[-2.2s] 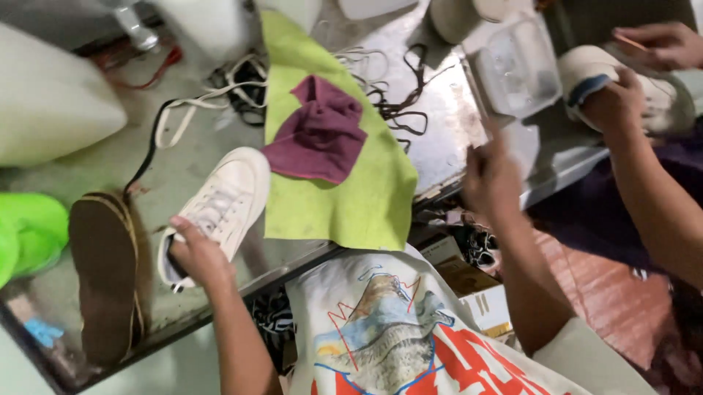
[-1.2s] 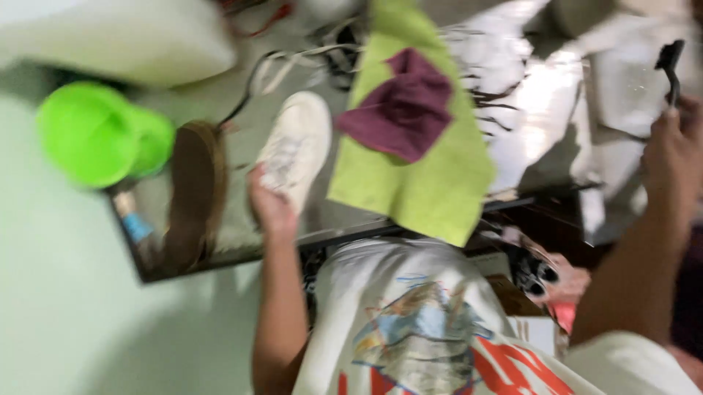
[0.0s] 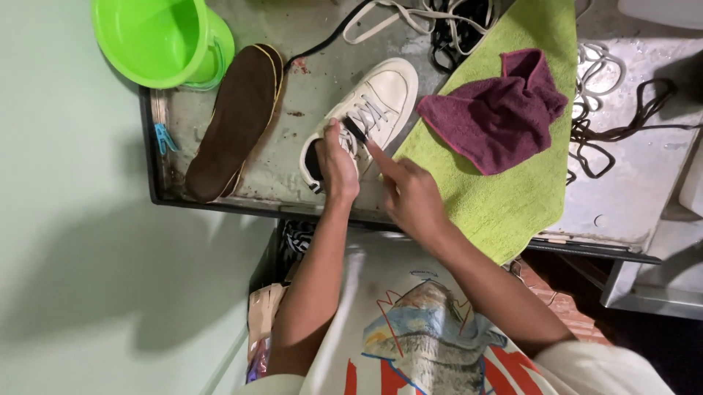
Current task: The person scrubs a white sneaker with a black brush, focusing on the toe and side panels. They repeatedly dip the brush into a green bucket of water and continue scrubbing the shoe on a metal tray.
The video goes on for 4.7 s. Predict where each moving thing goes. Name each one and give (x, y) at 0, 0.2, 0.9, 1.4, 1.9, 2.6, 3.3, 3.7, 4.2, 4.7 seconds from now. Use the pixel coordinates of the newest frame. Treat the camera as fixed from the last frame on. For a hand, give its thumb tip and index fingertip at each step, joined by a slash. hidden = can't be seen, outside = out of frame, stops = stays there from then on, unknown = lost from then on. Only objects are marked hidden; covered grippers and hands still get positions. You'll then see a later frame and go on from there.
black brush: (364, 138) (368, 142) (368, 128) (382, 151) (373, 126) (384, 152) (377, 136) (388, 139) (391, 120) (385, 142)
left hand: (331, 123)/(349, 137) (331, 121)/(348, 133) (333, 117)/(346, 130) (328, 121)/(351, 144) (332, 125)/(350, 153) (333, 128)/(352, 151) (339, 131)/(358, 153) (340, 130)/(359, 155) (342, 129)/(362, 150) (335, 123)/(356, 143)
right hand: (391, 176)/(369, 147) (397, 179)/(375, 150) (395, 170)/(372, 138) (406, 191)/(383, 159) (398, 172)/(377, 140) (413, 186)/(393, 171) (404, 177)/(381, 143) (414, 182)/(392, 150) (416, 156)/(396, 126) (413, 171)/(392, 145)

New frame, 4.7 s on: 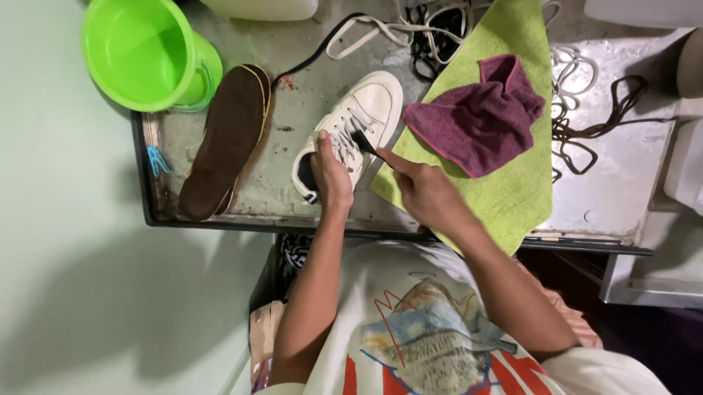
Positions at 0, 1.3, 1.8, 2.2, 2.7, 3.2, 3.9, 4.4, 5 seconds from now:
white sneaker: (350, 133) (346, 134) (347, 135) (347, 132) (348, 130) (351, 132) (350, 128) (364, 142) (363, 139)
black brush: (371, 149) (356, 151) (364, 137) (367, 131) (365, 141) (366, 130) (402, 145) (578, 183) (543, 205)
left hand: (321, 134)/(343, 152) (315, 139)/(332, 136) (321, 147)/(342, 153) (322, 142)/(333, 142) (318, 145)/(334, 146) (326, 144)/(339, 143) (314, 130)/(334, 141) (333, 116)/(351, 126) (350, 106)/(352, 119)
right hand: (400, 176)/(378, 152) (377, 176)/(354, 150) (391, 180)/(369, 143) (387, 172)/(370, 136) (387, 187)/(369, 147) (384, 177)/(369, 138) (441, 191)/(415, 148) (580, 212)/(597, 172) (547, 235)/(547, 209)

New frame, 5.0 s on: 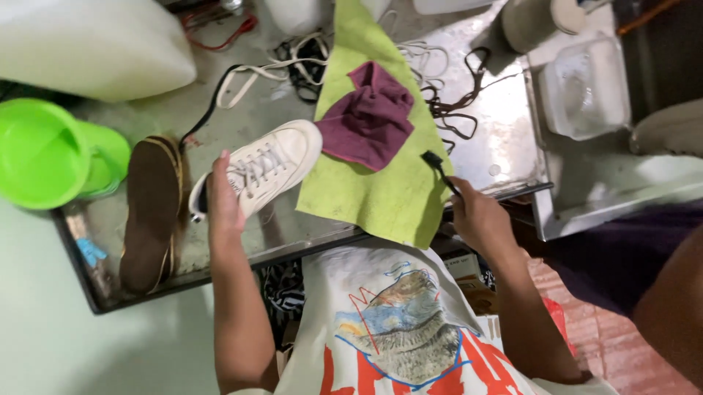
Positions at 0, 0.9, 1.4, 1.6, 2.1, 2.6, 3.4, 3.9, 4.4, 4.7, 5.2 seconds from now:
white sneaker: (260, 169) (261, 170) (258, 171) (260, 169) (265, 169) (263, 169) (261, 169) (258, 171) (257, 173) (257, 171) (270, 158)
black brush: (444, 176) (575, 201) (567, 185) (553, 170) (451, 186) (410, 162) (404, 150) (506, 134) (603, 119) (572, 124) (496, 102)
left hand: (233, 145)/(248, 155) (234, 140)/(237, 157) (223, 156)/(225, 163) (234, 141)/(232, 164) (240, 144)/(239, 164) (240, 143)/(237, 164) (236, 142)/(235, 164) (238, 141)/(238, 161) (226, 158)/(239, 164) (226, 162)/(240, 164) (242, 161)/(244, 161)
right hand: (456, 200)/(449, 178) (576, 217)/(572, 202) (583, 196)/(572, 177) (564, 192)/(558, 168) (471, 197)/(459, 187) (431, 177)/(430, 168) (427, 166)/(418, 163) (478, 188)/(482, 177) (610, 140)/(610, 130) (590, 138)/(581, 132) (509, 119)/(507, 115)

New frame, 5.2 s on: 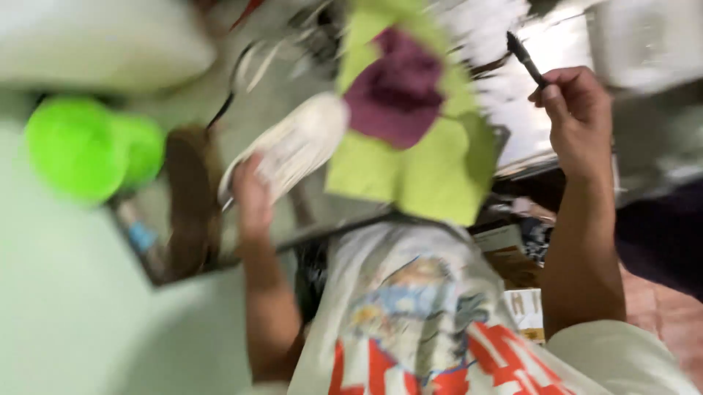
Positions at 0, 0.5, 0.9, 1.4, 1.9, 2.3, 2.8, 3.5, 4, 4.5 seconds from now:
white sneaker: (287, 150) (284, 181) (278, 190) (276, 181) (258, 161) stops
black brush: (531, 68) (304, 164) (303, 186) (304, 177) (285, 166) (280, 166) (277, 165) (291, 133) (283, 152) (275, 162)
left hand: (259, 156)/(261, 156) (264, 170)/(276, 184) (267, 173)/(262, 198) (258, 175)/(270, 195) (238, 184)/(255, 184) (227, 176)/(244, 175) (223, 167)/(243, 167) (227, 173)/(244, 170) stops
right hand: (547, 87)/(544, 82) (312, 164)/(324, 149) (314, 168)/(322, 164) (319, 162)/(325, 157) (298, 160)/(303, 159) (293, 156)/(300, 155) (288, 150)/(292, 149) (299, 132)/(306, 128) (295, 146)/(299, 146) (281, 152)/(291, 151)

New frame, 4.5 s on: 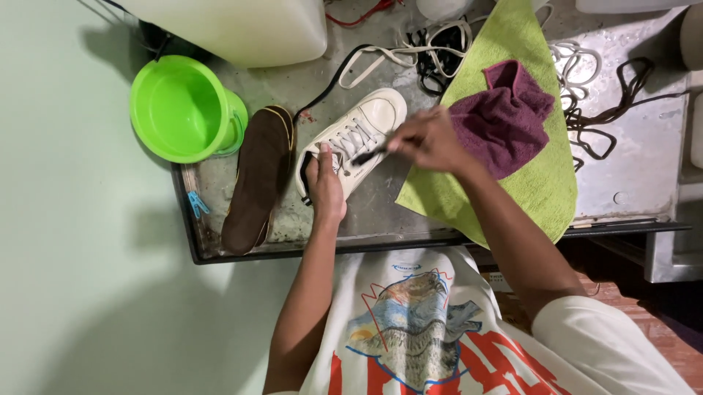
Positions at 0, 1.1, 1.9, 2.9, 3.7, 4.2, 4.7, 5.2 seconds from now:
white sneaker: (353, 143) (353, 141) (369, 180) (370, 185) (368, 188) stops
black brush: (377, 154) (379, 140) (390, 175) (404, 146) (376, 145) (361, 148) (379, 140) (363, 167)
left hand: (322, 153)/(334, 153) (327, 147)/(338, 145) (357, 158)/(362, 175) (362, 163)/(358, 169) (363, 207)/(349, 171) (366, 209)/(364, 174) (357, 188)/(365, 170) (358, 192)/(362, 188)
right hand: (388, 146)/(395, 146) (383, 145)/(389, 146) (404, 168)/(411, 158) (412, 141)/(422, 132) (382, 168)/(382, 152) (370, 168)/(370, 162) (383, 163)/(383, 159) (373, 172)/(372, 165)

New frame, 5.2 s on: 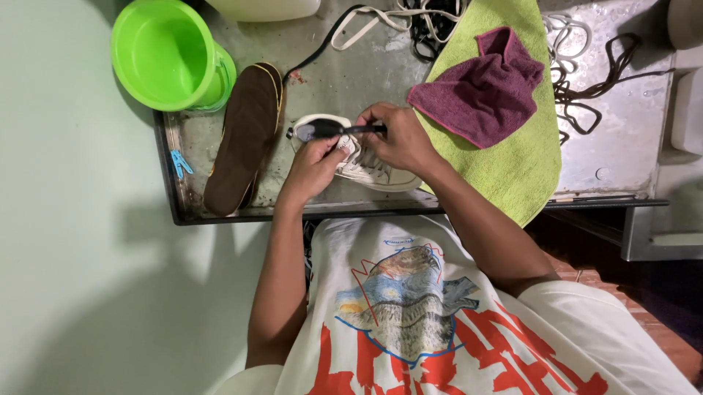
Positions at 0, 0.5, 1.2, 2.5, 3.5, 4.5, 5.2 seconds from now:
white sneaker: (358, 156) (358, 155) (359, 159) (362, 153) (383, 134) (377, 153) (390, 164)
black brush: (351, 129) (373, 112) (343, 117) (512, 104) outside outside (417, 173)
left hand: (345, 154)/(350, 152) (343, 186)/(328, 162) (351, 185)/(334, 178) (371, 150)/(346, 155) (364, 154)/(360, 136) (355, 155)/(339, 145) (402, 163)/(370, 171)
right hand: (361, 135)/(360, 127) (363, 131)/(358, 113) (364, 116)/(348, 114) (513, 115)/(508, 100) outside outside (423, 170)/(428, 159)

